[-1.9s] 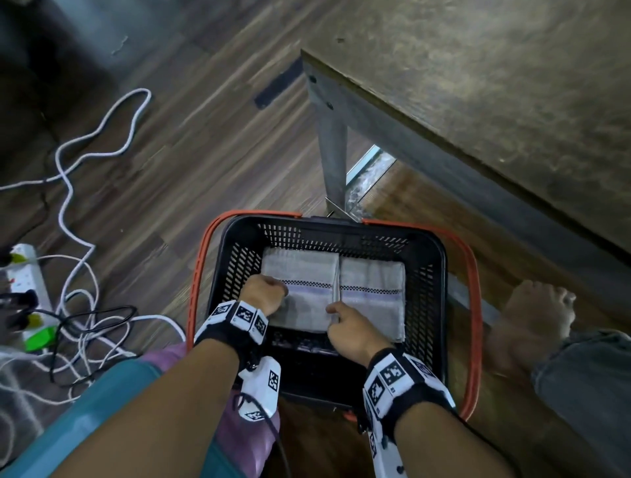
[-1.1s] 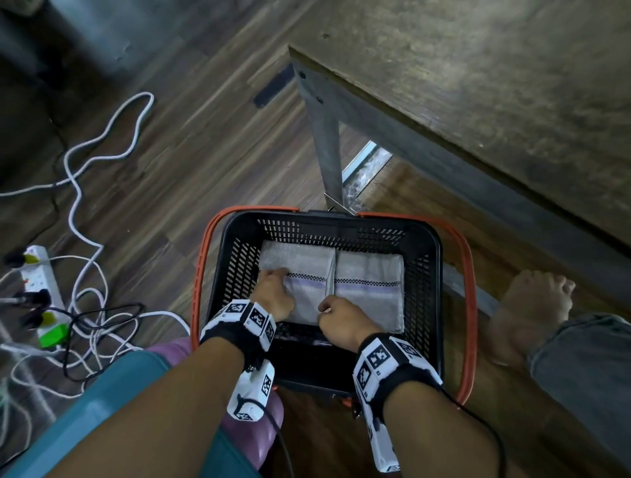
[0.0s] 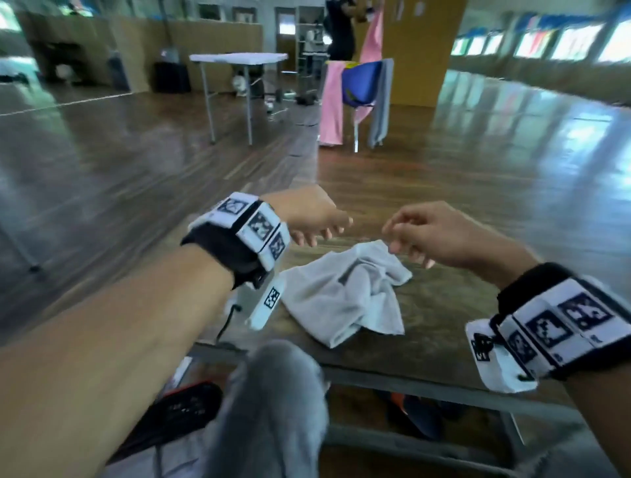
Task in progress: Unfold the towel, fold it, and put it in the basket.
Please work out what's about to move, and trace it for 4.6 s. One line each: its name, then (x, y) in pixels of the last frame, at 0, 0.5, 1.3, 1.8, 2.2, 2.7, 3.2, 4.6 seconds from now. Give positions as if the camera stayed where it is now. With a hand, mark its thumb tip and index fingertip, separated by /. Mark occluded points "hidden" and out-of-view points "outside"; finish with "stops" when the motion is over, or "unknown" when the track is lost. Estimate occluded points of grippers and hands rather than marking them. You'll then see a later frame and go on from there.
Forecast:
grey towel with purple and checkered stripe: (345, 291) (359, 279) (420, 271) (441, 269) (447, 254) (450, 277) (441, 261) (447, 290)
left hand: (351, 219)/(341, 234) (368, 293)/(363, 293) (442, 253)/(412, 255) (459, 227)/(451, 240) (429, 202)/(427, 209) (429, 243)/(419, 218) (444, 219)/(447, 230) (379, 246)/(385, 249)
right hand: (397, 228)/(385, 238) (399, 313)/(398, 303) (454, 263)/(455, 265) (473, 266)/(476, 257) (516, 250)/(513, 250) (508, 253)/(504, 252) (463, 289)/(474, 300) (544, 262)/(531, 269)

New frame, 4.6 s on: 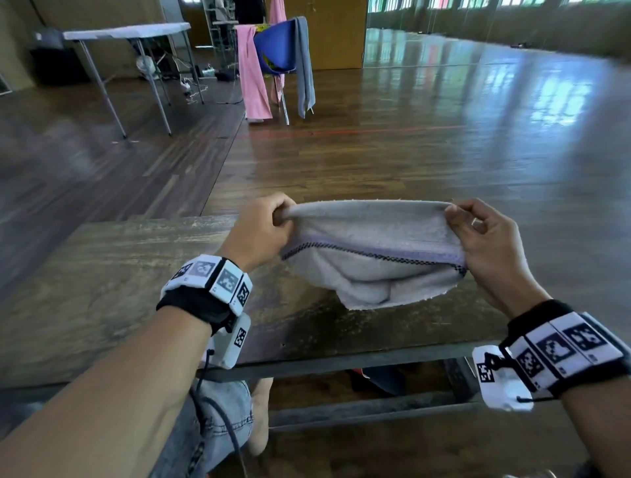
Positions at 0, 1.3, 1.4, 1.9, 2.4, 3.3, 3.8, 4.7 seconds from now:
grey towel with purple and checkered stripe: (373, 251) (336, 309) (338, 310) (350, 325) (322, 134) (320, 221) (323, 255) (339, 289)
left hand: (288, 219)/(295, 221) (329, 288)/(326, 290) (336, 286)/(329, 291) (343, 289)/(338, 294) (257, 104)/(256, 114) (254, 239)/(244, 240) (260, 303)/(257, 299) (322, 271)/(320, 271)
right hand: (452, 203)/(443, 213) (342, 272)/(339, 279) (343, 276)/(339, 279) (359, 274)/(361, 283) (398, 89)/(402, 93) (390, 222)/(391, 228) (399, 294)/(401, 293) (383, 268)/(385, 272)

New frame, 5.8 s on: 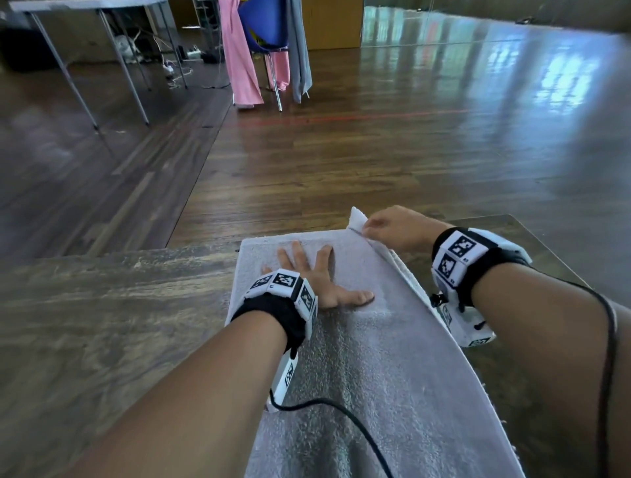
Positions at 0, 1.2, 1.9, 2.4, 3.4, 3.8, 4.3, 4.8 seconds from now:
grey towel with purple and checkered stripe: (360, 345) (359, 343) (355, 398) (355, 447) (366, 475) outside outside outside
left hand: (372, 297)/(324, 245) (370, 296)/(325, 247) (306, 338)/(275, 306) outside outside/(207, 467) outside (80, 422)/outside (170, 471)/outside
right hand: (363, 229)/(364, 237) (421, 230)/(407, 232) (483, 373)/(488, 386) outside outside outside outside outside

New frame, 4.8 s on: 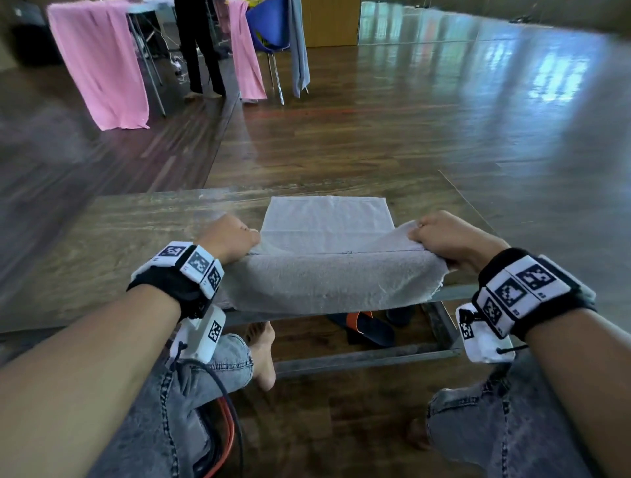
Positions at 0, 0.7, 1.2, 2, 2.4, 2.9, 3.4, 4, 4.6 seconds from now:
grey towel with purple and checkered stripe: (330, 256) (335, 246) (335, 251) (345, 235) (352, 241) stops
left hand: (254, 236)/(237, 242) (267, 177)/(265, 187) (300, 187)/(297, 186) (370, 184)/(358, 180) (367, 197)/(356, 199) (368, 175)/(364, 174) (372, 169)/(368, 168) (373, 168)/(364, 174) (372, 182)/(364, 190)
right hand: (414, 234)/(417, 244) (389, 187)/(391, 190) (372, 200)/(376, 202) (370, 177)/(362, 178) (405, 167)/(397, 178) (373, 173)/(373, 172) (373, 176)/(370, 175) (373, 176)/(371, 175) (369, 173)/(369, 177)

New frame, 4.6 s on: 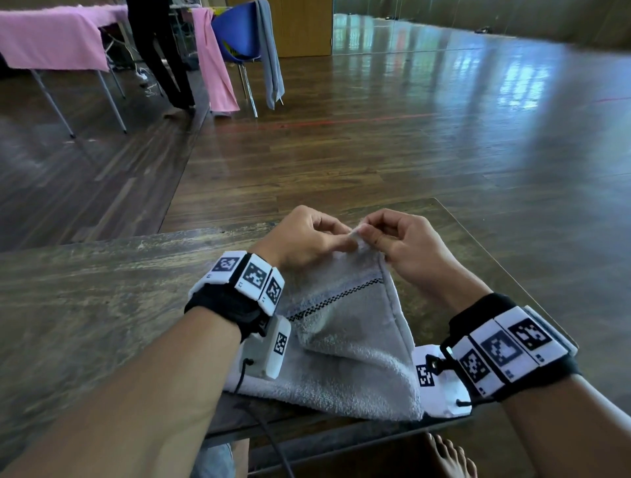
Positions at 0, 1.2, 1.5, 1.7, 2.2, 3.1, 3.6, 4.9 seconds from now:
grey towel with purple and checkered stripe: (340, 330) (342, 317) (341, 330) (343, 331) (342, 333) stops
left hand: (361, 242)/(351, 251) (291, 249)/(279, 252) (307, 288)/(303, 282) (292, 268)/(288, 269) (287, 277)/(286, 277) (284, 260)/(284, 273) (283, 270)/(282, 268) (288, 251)/(287, 248)
right hand: (356, 228)/(356, 235) (430, 218)/(428, 227) (427, 242)/(430, 253) (434, 247)/(437, 259) (434, 255)/(440, 270) (430, 258)/(436, 273) stops

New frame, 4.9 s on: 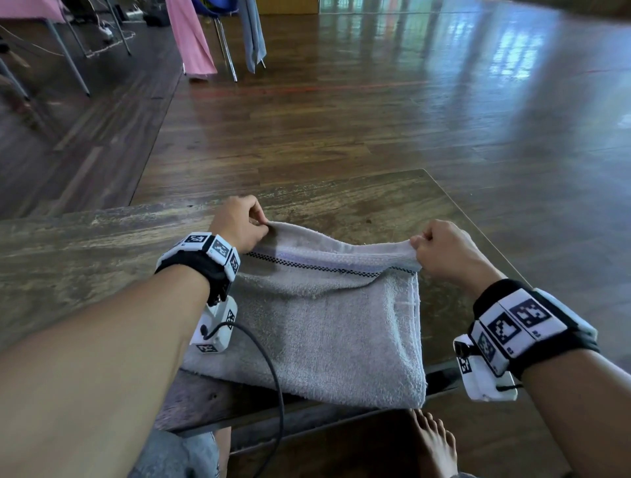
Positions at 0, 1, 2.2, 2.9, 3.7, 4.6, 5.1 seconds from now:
grey towel with purple and checkered stripe: (317, 315) (326, 252) (246, 193) (268, 226) (281, 302) (285, 291) (272, 230)
left hand: (262, 227)/(261, 223) (146, 157)/(148, 146) outside (79, 221)/(82, 216) (173, 276)/(169, 286) (190, 273)/(185, 266) (180, 270)/(170, 243)
right hand: (414, 235)/(422, 251) (501, 75)/(495, 92) outside/(478, 9) (429, 195)/(418, 215) (372, 253)/(370, 257) (358, 247)/(359, 245) (371, 250)/(368, 239)

